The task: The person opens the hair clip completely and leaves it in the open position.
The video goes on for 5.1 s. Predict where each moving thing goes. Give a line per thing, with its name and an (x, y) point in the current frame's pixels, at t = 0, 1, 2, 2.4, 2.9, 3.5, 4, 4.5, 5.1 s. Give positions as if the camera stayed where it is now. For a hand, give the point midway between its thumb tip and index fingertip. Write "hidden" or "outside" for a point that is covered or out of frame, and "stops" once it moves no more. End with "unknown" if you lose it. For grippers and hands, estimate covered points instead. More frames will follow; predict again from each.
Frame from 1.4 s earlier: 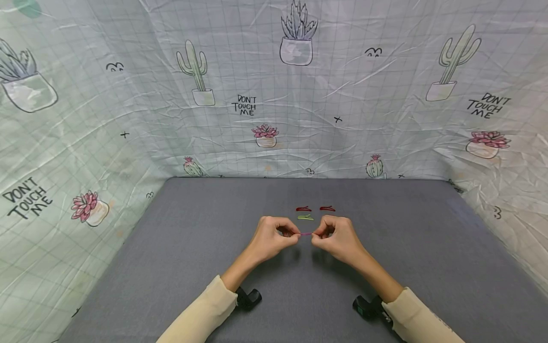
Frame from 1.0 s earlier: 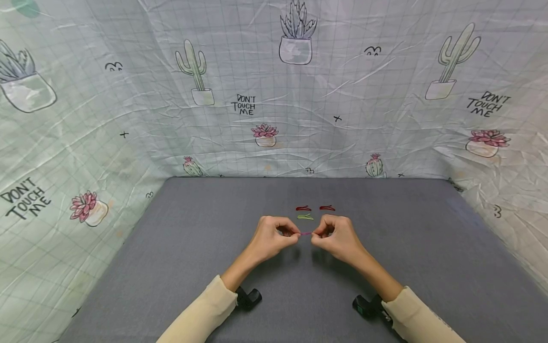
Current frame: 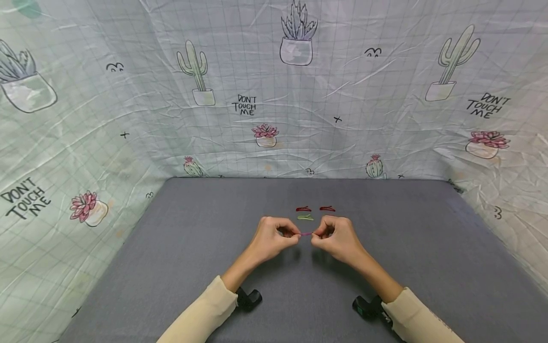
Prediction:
pink-purple hair clip: (306, 233) (306, 233) (305, 232) (305, 232) (305, 232) (306, 227) (309, 217) (309, 218) (308, 227)
left hand: (297, 237) (297, 237) (296, 235) (296, 235) (295, 235) (296, 231) (300, 220) (302, 219) (300, 227)
right hand: (316, 240) (316, 239) (314, 238) (314, 238) (313, 236) (312, 230) (315, 218) (315, 220) (313, 228)

